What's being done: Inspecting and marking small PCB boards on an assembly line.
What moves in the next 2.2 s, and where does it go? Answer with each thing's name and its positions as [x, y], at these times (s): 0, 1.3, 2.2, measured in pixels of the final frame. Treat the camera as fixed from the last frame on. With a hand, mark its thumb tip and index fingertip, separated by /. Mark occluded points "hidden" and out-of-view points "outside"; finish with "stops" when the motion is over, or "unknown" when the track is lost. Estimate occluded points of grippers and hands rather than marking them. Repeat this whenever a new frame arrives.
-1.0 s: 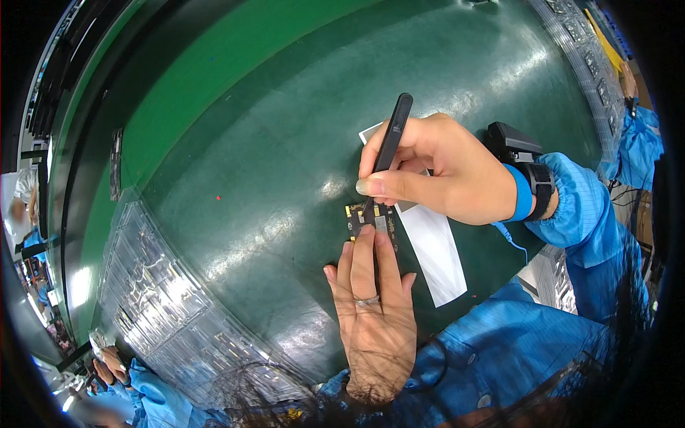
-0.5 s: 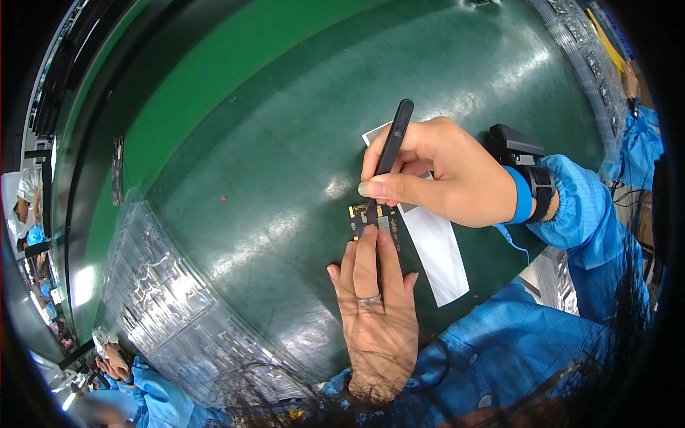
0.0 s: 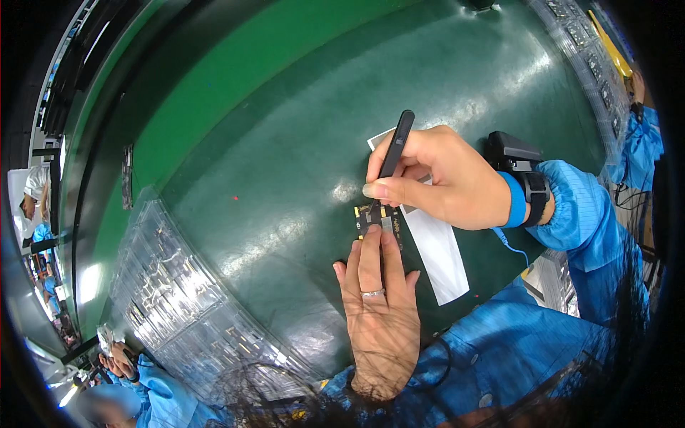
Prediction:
black tweezers: [391, 160] [425, 137] [458, 111]
left hand: [412, 279]/[387, 234] [448, 258]/[415, 211] [460, 247]/[428, 205]
right hand: [379, 192]/[375, 181] [418, 168]/[412, 155] [439, 134]/[438, 131]

